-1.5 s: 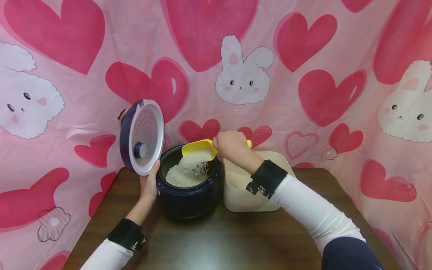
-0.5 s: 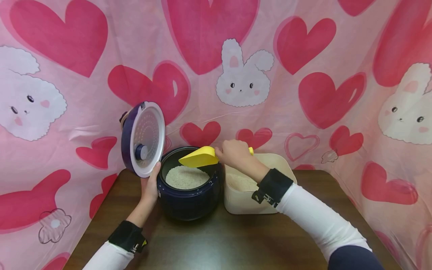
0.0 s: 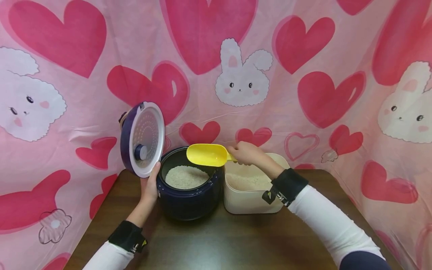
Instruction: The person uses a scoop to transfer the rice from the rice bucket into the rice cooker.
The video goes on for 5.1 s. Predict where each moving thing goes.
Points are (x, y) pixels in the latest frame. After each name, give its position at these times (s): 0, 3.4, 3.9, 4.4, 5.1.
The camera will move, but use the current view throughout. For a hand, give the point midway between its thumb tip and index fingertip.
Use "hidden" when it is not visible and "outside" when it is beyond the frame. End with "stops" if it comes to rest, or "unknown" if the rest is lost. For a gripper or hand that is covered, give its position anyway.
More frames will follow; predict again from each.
yellow plastic scoop: (213, 155) hidden hidden (256, 186) (256, 180)

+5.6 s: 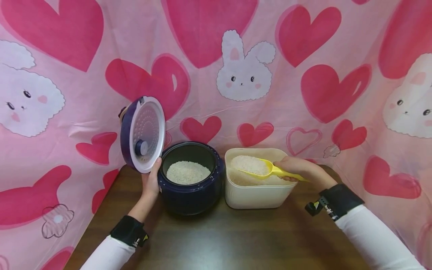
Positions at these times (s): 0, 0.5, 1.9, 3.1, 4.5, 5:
yellow plastic scoop: (263, 168) (267, 164) (217, 149) (210, 146) (211, 147) (231, 149)
right hand: (277, 173) (280, 170) (228, 148) (223, 147) (223, 149) (247, 154)

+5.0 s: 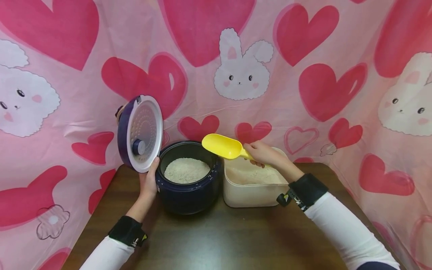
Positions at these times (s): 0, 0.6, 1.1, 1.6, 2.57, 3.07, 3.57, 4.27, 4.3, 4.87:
yellow plastic scoop: (229, 149) (263, 155) (270, 164) (267, 173) (256, 177) (254, 179) (256, 175) (260, 170) (259, 170) (262, 165)
right hand: (245, 153) (282, 159) (283, 168) (276, 175) (263, 179) (258, 179) unknown

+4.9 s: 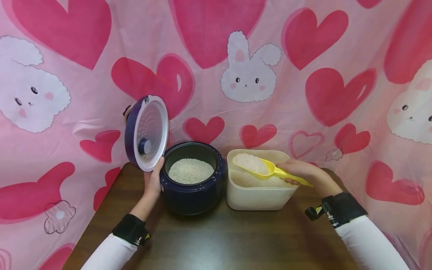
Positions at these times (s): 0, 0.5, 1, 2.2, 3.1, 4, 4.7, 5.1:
yellow plastic scoop: (266, 168) (263, 164) (237, 157) (214, 150) (211, 145) (215, 144) (251, 156) (266, 167)
right hand: (280, 175) (275, 171) (250, 159) (226, 157) (224, 154) (231, 157) (264, 162) (282, 171)

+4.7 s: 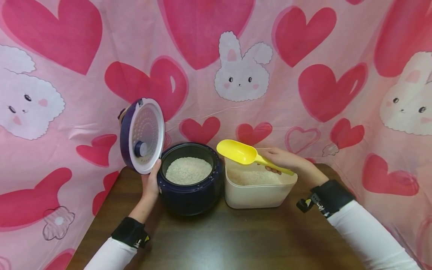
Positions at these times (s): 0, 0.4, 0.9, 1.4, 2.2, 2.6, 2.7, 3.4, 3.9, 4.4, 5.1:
yellow plastic scoop: (246, 154) (262, 165) (273, 172) (271, 174) (254, 177) (250, 178) (249, 178) (252, 174) (259, 166) (266, 165) (269, 163)
right hand: (259, 160) (278, 169) (283, 171) (281, 171) (266, 178) (261, 180) (261, 181) (267, 176) (275, 171) (286, 172) (286, 172)

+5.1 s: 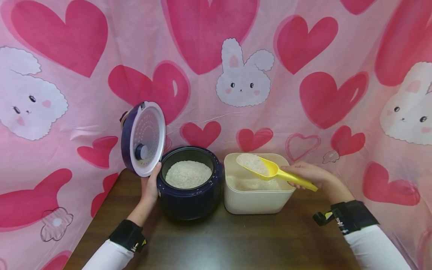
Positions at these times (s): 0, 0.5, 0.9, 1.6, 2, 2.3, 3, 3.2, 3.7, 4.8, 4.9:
yellow plastic scoop: (269, 169) (258, 163) (234, 156) (215, 155) (212, 154) (211, 152) (207, 150) (205, 151) (202, 154) (204, 161) (205, 161)
right hand: (286, 178) (277, 172) (251, 164) (224, 162) (222, 161) (221, 161) (219, 159) (217, 159) (216, 161) (221, 172) (223, 173)

